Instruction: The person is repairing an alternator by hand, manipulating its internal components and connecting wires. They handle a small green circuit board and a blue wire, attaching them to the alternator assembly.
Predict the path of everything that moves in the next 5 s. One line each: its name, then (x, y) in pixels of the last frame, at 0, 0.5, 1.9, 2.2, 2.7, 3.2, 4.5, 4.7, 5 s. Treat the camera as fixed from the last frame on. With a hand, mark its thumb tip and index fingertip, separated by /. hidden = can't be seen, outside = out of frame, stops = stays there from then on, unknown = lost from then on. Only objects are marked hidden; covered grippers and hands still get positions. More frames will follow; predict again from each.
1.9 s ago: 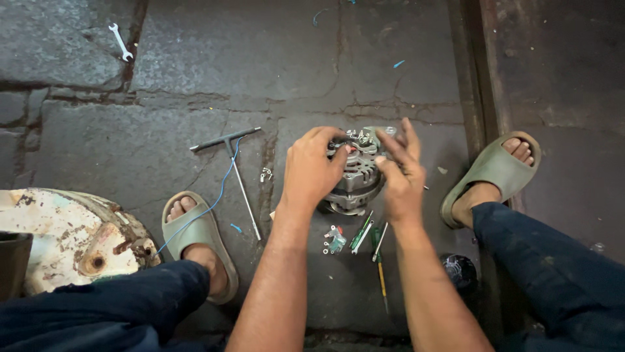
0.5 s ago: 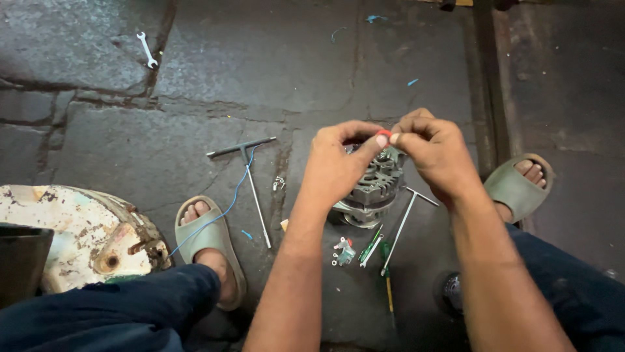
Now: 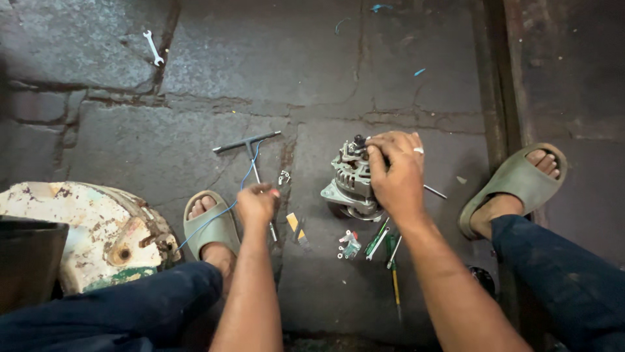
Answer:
silver alternator: (357, 181) (358, 181) (363, 177) (365, 176) (371, 174) (371, 172) (371, 179) (368, 179) (367, 186)
small red ring: (307, 146) (291, 164) stops
small green circuit board with nuts: (350, 244) (350, 244) (296, 192) (293, 208) stops
left hand: (275, 194)/(267, 188) (277, 215)/(274, 209) (307, 194)/(286, 183) (318, 145)/(333, 155) (337, 142)/(350, 145) (337, 144)/(352, 144) (270, 154)/(314, 144) (278, 157)/(318, 149) (323, 169)/(331, 156)
right hand: (370, 148)/(369, 145) (372, 151)/(369, 148) (398, 146)/(399, 135) (415, 132)/(404, 142) (416, 144)/(397, 145) (418, 145)/(401, 149) (423, 153)/(403, 143) (416, 150)/(396, 142) (420, 139)/(395, 138)

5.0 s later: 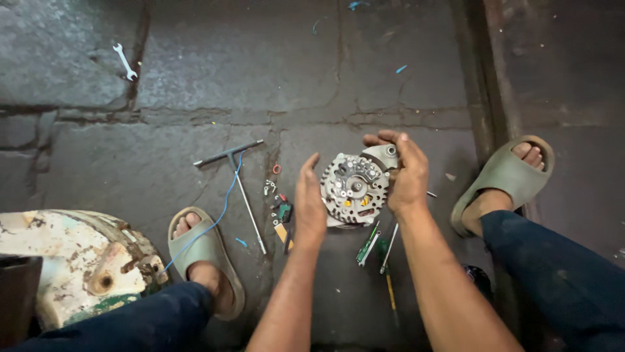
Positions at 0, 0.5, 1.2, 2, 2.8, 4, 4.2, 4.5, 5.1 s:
silver alternator: (353, 188) (357, 196) (361, 212) (367, 210) (352, 190) (356, 200) (356, 200) (355, 198) (352, 203)
left hand: (307, 171)/(316, 156) (322, 191)/(322, 170) (352, 233)/(324, 209) (362, 310)/(352, 264) (370, 335)/(361, 287) (368, 333)/(366, 290) (368, 338)/(363, 288) (368, 339)/(364, 289) (364, 329)/(359, 301)
right hand: (405, 135)/(380, 135) (394, 151)/(392, 141) (377, 177)/(344, 150) (391, 269)/(369, 222) (368, 227)/(375, 213) (390, 189)/(396, 185) (381, 216)/(382, 202) (375, 217)/(383, 216) (372, 223)/(376, 223)

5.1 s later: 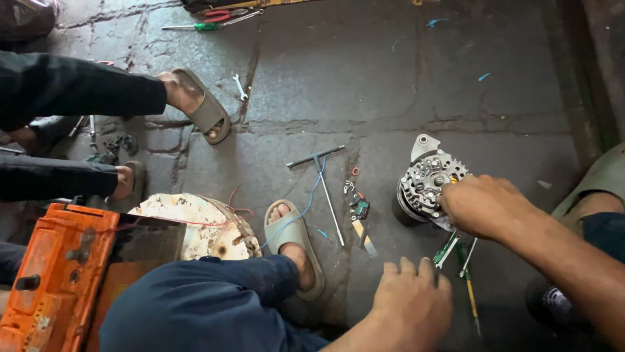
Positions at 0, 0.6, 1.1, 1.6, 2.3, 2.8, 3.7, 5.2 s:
left hand: (441, 300)/(436, 279) (440, 299)/(441, 273) (436, 304)/(437, 266) (404, 221)/(394, 168) (407, 225)/(397, 175) (409, 231)/(408, 178) (414, 240)/(418, 187) (413, 229)/(425, 192)
right hand: (449, 204)/(454, 207) (462, 208)/(459, 204) (447, 212)/(473, 198) (443, 192)/(467, 174) (452, 181)/(448, 148) (456, 181)/(435, 149) (461, 176)/(420, 151) (487, 228)/(453, 182)

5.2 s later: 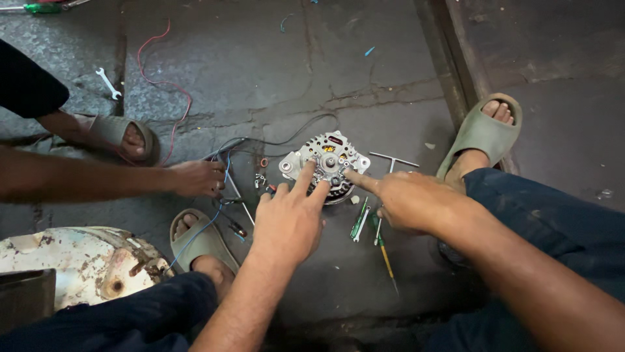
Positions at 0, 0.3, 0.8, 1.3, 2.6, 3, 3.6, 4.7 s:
black cable with probe: (269, 143) (269, 143) (269, 143) (269, 143) (367, 51) (317, 63) (267, 66) (395, 136)
left hand: (319, 224)/(323, 185) (322, 213)/(324, 186) (257, 221)/(247, 202) (236, 192)/(236, 181) (296, 148)/(286, 136) (132, 88)/(128, 85) (39, 103)/(172, 120) (301, 85)/(305, 126)
right hand: (382, 210)/(347, 170) (383, 210)/(345, 173) (379, 222)/(350, 172) (382, 223)/(360, 175) unknown

